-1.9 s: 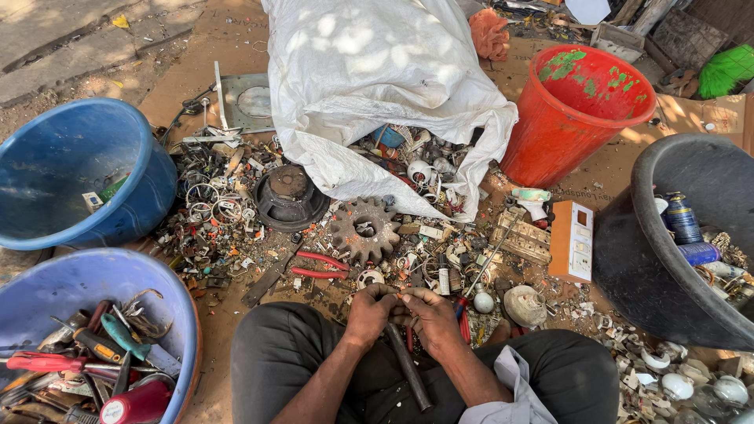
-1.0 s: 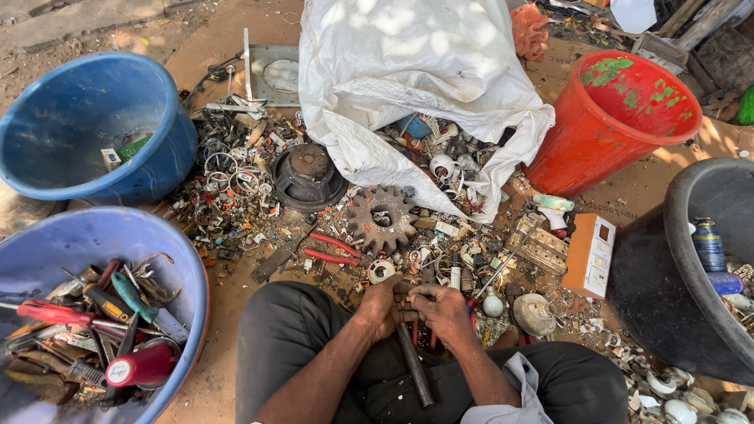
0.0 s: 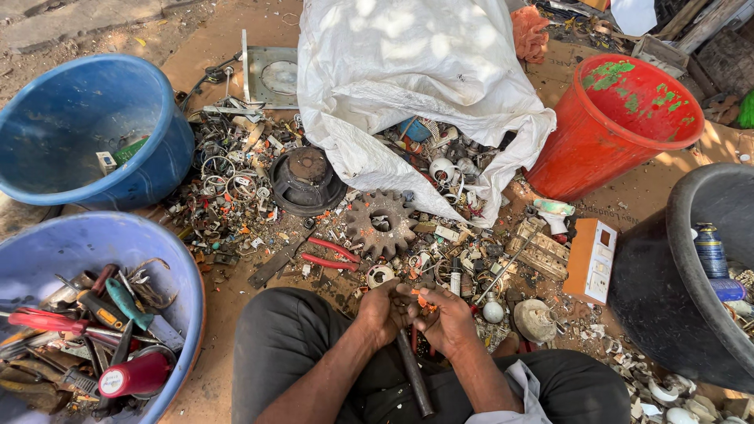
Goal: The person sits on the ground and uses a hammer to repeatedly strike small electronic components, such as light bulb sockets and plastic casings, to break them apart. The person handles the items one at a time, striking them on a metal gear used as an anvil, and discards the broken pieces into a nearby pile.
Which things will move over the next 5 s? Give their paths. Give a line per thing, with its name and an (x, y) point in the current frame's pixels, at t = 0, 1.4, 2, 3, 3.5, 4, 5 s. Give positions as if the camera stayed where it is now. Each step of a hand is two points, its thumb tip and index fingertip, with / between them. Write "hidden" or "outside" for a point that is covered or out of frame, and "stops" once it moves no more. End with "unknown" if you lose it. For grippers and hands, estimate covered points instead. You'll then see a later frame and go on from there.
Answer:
left hand: (394, 277)/(404, 291) (394, 282)/(395, 278) (406, 284)/(404, 282) (407, 294)/(409, 287) (406, 293)/(404, 282) (403, 274)/(405, 272) (331, 259)/(373, 257)
right hand: (427, 290)/(420, 286) (452, 273)/(424, 264) (452, 272)/(416, 268) (451, 276)/(413, 276) (450, 276)/(410, 273) (449, 277)/(412, 279) (433, 290)/(395, 288)

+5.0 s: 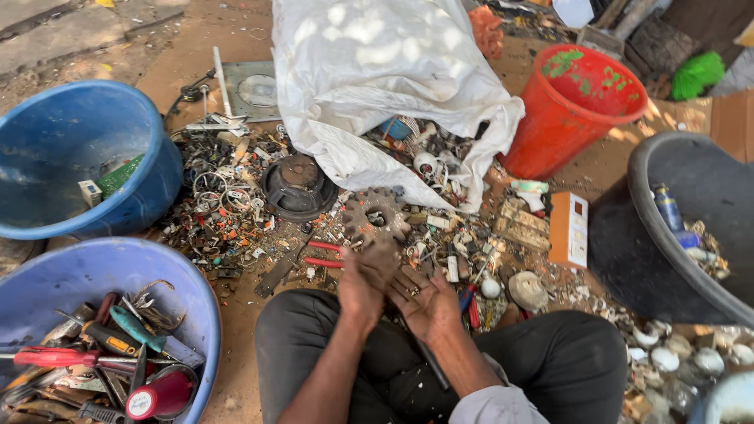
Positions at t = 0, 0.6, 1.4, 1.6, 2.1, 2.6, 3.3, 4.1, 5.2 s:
metal hammer: (429, 357) (429, 357) (429, 357) (432, 334) (416, 307) (405, 243) (423, 241) (433, 240) (428, 245)
small dark metal component: hidden hidden hidden hidden hidden (337, 225) (364, 234) (347, 221) (356, 226)
left hand: (343, 250)/(382, 245) (356, 246)/(369, 251) (375, 273)/(368, 266) (382, 252)/(379, 241) (363, 233)/(359, 214) (325, 215)/(324, 216) (365, 239)/(364, 235) (353, 218)/(353, 216) (366, 227)/(370, 226)
right hand: (439, 269)/(404, 272) outside (601, 364)/(603, 346) (448, 340)/(454, 322) (411, 315)/(412, 311) (405, 251)/(408, 241) (419, 255)/(419, 254) (428, 254)/(428, 244) (426, 249)/(421, 253)

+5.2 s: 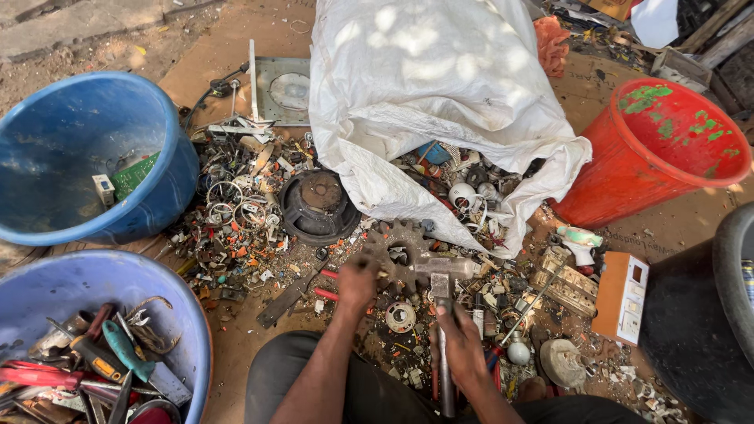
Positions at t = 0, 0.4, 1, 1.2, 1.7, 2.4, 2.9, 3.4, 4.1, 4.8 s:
metal hammer: (443, 309) (433, 344) (432, 376) (432, 376) (432, 376) (432, 376) (432, 376) (432, 376) (432, 376) (426, 353)
white cylindrical electronic component: hidden hidden hidden hidden hidden (424, 335) (434, 359) (416, 352) (411, 296) (400, 279)
small black plastic cap: hidden hidden hidden hidden hidden (441, 331) (448, 362) (598, 311) (721, 192) hidden
left hand: (377, 266)/(382, 266) (395, 292)/(394, 288) (420, 316)/(426, 316) (359, 296)/(374, 298) (368, 291)/(368, 292) (412, 341)/(415, 321) (427, 367)/(424, 364) (430, 383)/(429, 369) (405, 324)/(401, 298) (388, 297)/(382, 283)
right hand: (441, 309)/(434, 310) (418, 343)/(423, 348) (439, 345)/(436, 332) (578, 348)/(567, 343) (473, 301)/(485, 308) (448, 326)/(440, 326) (449, 339)/(443, 327) (603, 305)/(590, 295) (654, 292)/(651, 290) (418, 358)/(435, 337)

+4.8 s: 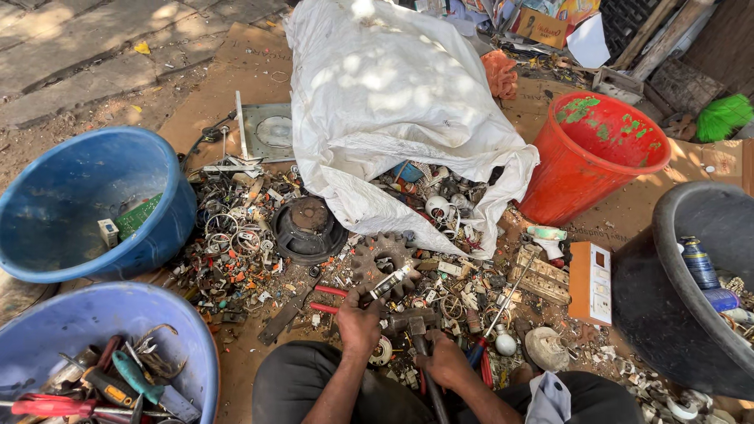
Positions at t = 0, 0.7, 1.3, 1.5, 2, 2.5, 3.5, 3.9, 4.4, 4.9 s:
metal hammer: (422, 351) (426, 363) (426, 363) (426, 363) (426, 363) (426, 363) (491, 309) (406, 291) (418, 293) (437, 329)
white cylindrical electronic component: (390, 283) (431, 309) (446, 299) (464, 294) (462, 296) (435, 304) (373, 282) (369, 282) (369, 290) (366, 278)
left hand: (381, 300)/(374, 288) (419, 324)/(418, 315) (427, 328)/(425, 315) (430, 337)/(422, 329) (427, 336)/(422, 338) (426, 322)/(423, 309) (361, 305)/(358, 293) (364, 303)/(357, 284) (363, 301)/(354, 288) (358, 291)/(353, 279)
right hand: (415, 358)/(429, 337) (433, 317)/(450, 289) (437, 305)/(458, 278) (453, 300)/(476, 275) (452, 302)/(472, 276) (432, 309)/(446, 287) (443, 319)/(438, 318) (405, 315)/(413, 318) (416, 300)/(417, 315) (434, 340)/(430, 355)

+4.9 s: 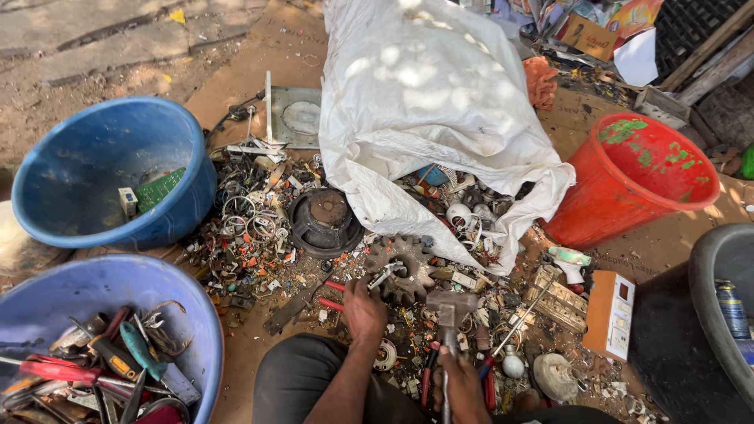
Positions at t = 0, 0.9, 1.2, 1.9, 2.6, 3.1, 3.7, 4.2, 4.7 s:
metal hammer: (449, 339) (437, 340) (440, 337) (433, 296) (453, 326) (449, 329) stops
white cylindrical electronic component: (382, 278) (393, 272) (390, 280) (391, 283) (395, 264) (402, 264) (405, 264) (404, 266) (396, 272)
left hand: (372, 290)/(368, 278) (385, 282)/(381, 269) (382, 289)/(378, 277) (373, 294)/(376, 278) (387, 270)/(386, 257) (391, 265)/(395, 256) (392, 265)/(394, 256) (393, 262)/(394, 254) (386, 279)/(382, 272)
right hand: (445, 350)/(439, 364) (428, 347)/(427, 363) (431, 346)/(428, 362) (430, 311)/(433, 319) (449, 322)/(440, 337) (445, 320)/(437, 333) stops

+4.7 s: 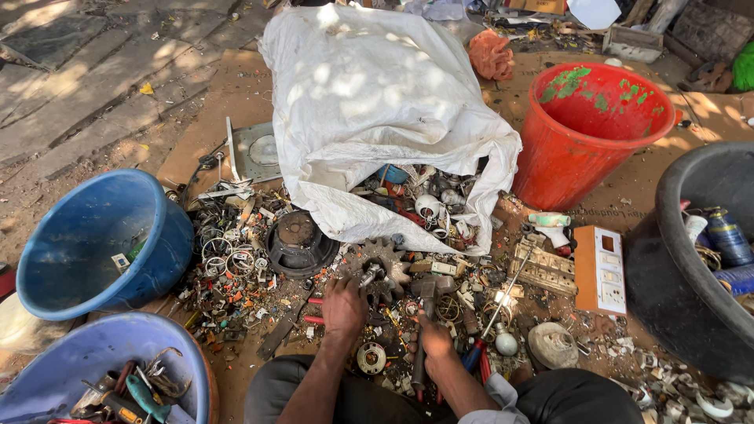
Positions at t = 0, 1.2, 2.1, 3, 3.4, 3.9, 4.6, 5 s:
metal hammer: (426, 322) (404, 293) (412, 287) (394, 300) (399, 301) (399, 303) (403, 291) (400, 293)
white cylindrical electronic component: (369, 277) (364, 282) (363, 286) (358, 291) (362, 290) (361, 291) (357, 285) (358, 292)
left hand: (359, 285)/(355, 279) (354, 301)/(353, 287) (350, 303)/(349, 287) (347, 304)/(348, 289) (347, 307)/(350, 293) (345, 305)/(348, 290) (348, 300)/(351, 297) (345, 299)/(353, 304)
right hand: (421, 313)/(417, 325) (397, 307)/(404, 308) (404, 304)/(411, 307) (393, 309)/(407, 314) (391, 315)/(402, 310) (395, 313)/(404, 313) (400, 306)/(411, 303) (400, 309)/(413, 307)

